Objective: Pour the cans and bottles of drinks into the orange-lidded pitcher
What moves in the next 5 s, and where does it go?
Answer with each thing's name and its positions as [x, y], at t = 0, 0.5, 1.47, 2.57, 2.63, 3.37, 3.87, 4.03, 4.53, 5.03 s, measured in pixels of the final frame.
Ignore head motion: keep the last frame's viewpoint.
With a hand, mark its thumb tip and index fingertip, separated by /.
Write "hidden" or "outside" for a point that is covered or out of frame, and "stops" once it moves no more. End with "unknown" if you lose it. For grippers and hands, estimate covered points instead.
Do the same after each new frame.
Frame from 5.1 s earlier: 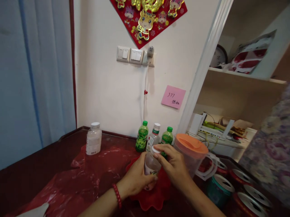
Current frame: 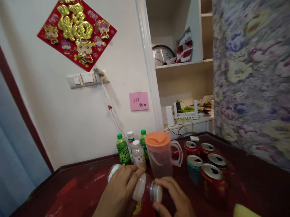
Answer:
clear bottle with pale pink label: [138, 186] [127, 183] [125, 190] [124, 194] [124, 194] [126, 192] stops
white bottle cap: [157, 192] [164, 191] [161, 209] hidden hidden hidden hidden hidden hidden hidden
clear pitcher with orange lid: [159, 156] [159, 156] [159, 156] [161, 159] [160, 158] [149, 157] [145, 154] [143, 154] [140, 154] [142, 152]
left hand: [126, 195]/[145, 170] [133, 185]/[129, 164] [128, 200]/[128, 171] [126, 206]/[127, 173] [126, 205]/[127, 173] [129, 208]/[128, 176] [131, 209]/[129, 177] stops
right hand: [159, 199]/[155, 184] [170, 202]/[161, 189] unknown

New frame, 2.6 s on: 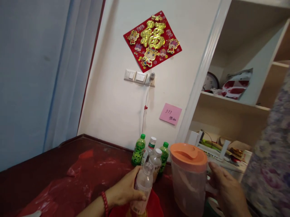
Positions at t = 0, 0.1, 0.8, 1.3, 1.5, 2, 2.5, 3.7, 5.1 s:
clear pitcher with orange lid: [189, 179] [189, 178] [185, 172] [183, 166] [182, 166] [180, 164] [181, 163] [177, 162] [178, 161]
left hand: [144, 202]/[148, 172] [144, 202]/[148, 172] [145, 206]/[147, 175] stops
right hand: [209, 163]/[207, 168] [209, 160]/[209, 168] [188, 148]/[193, 153] [184, 146]/[190, 147] [182, 146]/[190, 149] [178, 146]/[184, 146] [179, 146]/[184, 144] [174, 146]/[186, 148] [176, 145]/[187, 148]

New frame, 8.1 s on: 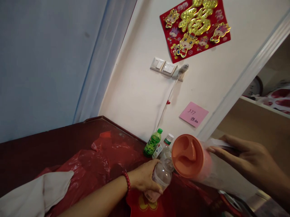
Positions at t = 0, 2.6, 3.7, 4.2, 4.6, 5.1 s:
clear pitcher with orange lid: [210, 165] [210, 164] [207, 163] [206, 164] [206, 174] [202, 182]
left hand: [162, 197]/[163, 168] [161, 197]/[163, 169] [161, 197]/[162, 168] [161, 197]/[163, 169] [159, 195]/[162, 168] [163, 188]/[167, 164]
right hand: [210, 149]/[221, 155] [208, 149]/[217, 152] [205, 149]/[210, 148] [204, 149]/[215, 154] [212, 156]/[221, 164] [235, 178]/[226, 184]

